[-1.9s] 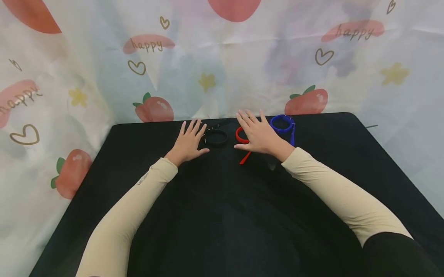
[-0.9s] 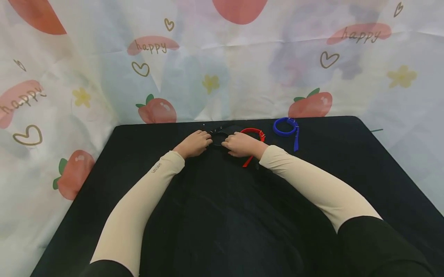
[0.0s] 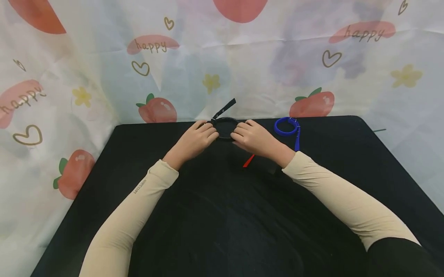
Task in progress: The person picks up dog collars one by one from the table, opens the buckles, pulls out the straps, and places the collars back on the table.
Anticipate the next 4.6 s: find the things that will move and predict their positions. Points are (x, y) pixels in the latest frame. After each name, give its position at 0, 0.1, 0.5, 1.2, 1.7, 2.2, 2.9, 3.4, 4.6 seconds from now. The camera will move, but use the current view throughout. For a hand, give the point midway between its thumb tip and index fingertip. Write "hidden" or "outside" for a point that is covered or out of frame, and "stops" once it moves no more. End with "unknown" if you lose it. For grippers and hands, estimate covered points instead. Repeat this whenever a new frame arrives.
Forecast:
black dog collar: (225, 128) (228, 127) (237, 131) (242, 132) (244, 133) (245, 139) (243, 142) (239, 142) (236, 141)
left hand: (222, 135) (224, 135) (231, 135) (240, 126) (243, 130) (247, 137) (245, 142) (239, 140) (240, 141)
right hand: (241, 140) (243, 140) (253, 144) (262, 133) (260, 139) (257, 142) (257, 143) (257, 148) (251, 153)

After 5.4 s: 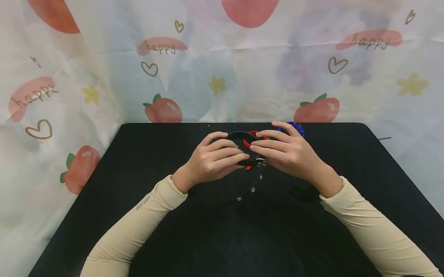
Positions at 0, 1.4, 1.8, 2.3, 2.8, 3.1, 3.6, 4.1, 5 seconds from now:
left hand: (252, 159) (249, 147) (249, 152) (243, 152) (245, 150) (243, 148) (241, 148) (252, 149) (247, 146)

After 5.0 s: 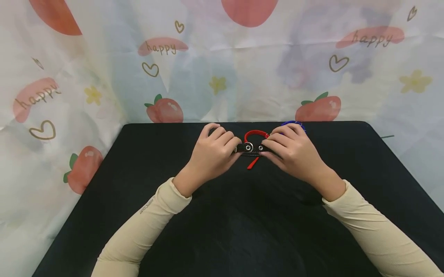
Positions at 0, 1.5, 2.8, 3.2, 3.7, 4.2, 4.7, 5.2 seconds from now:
black dog collar: (251, 149) (246, 156) (232, 143) (223, 143) (199, 139) (191, 149) (190, 148) (182, 152)
left hand: (247, 145) (249, 150) (231, 145) (216, 146) (181, 147) (182, 152) (185, 151) (219, 142)
right hand: (269, 148) (260, 155) (281, 139) (269, 136) (251, 129) (234, 137) (236, 138) (264, 127)

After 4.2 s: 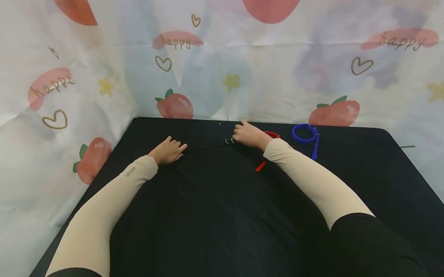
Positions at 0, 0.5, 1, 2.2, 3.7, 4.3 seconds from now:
red dog collar: (268, 144) (268, 144) (268, 144) (272, 148) (290, 143) (285, 142)
left hand: (191, 150) (194, 149) (229, 142) (270, 152) (284, 148) (281, 147)
right hand: (245, 137) (247, 138) (278, 129) (287, 153) (296, 144) (292, 149)

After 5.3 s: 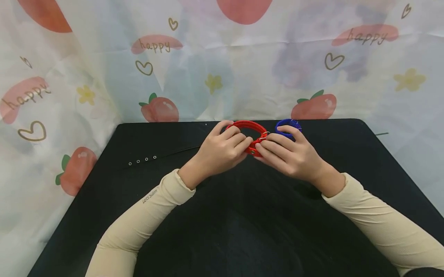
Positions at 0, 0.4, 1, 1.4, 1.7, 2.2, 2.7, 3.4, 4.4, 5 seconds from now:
red dog collar: (250, 136) (251, 138) (251, 141) (252, 142) (248, 136) (255, 158) (256, 159) (257, 155) (250, 150) (249, 150)
left hand: (255, 141) (253, 141) (252, 142) (253, 144) (249, 140) (260, 164) (253, 159) (260, 156) (251, 150) (248, 146)
right hand: (266, 150) (267, 151) (270, 156) (268, 153) (276, 161) (272, 164) (274, 160) (271, 153) (264, 150) (265, 151)

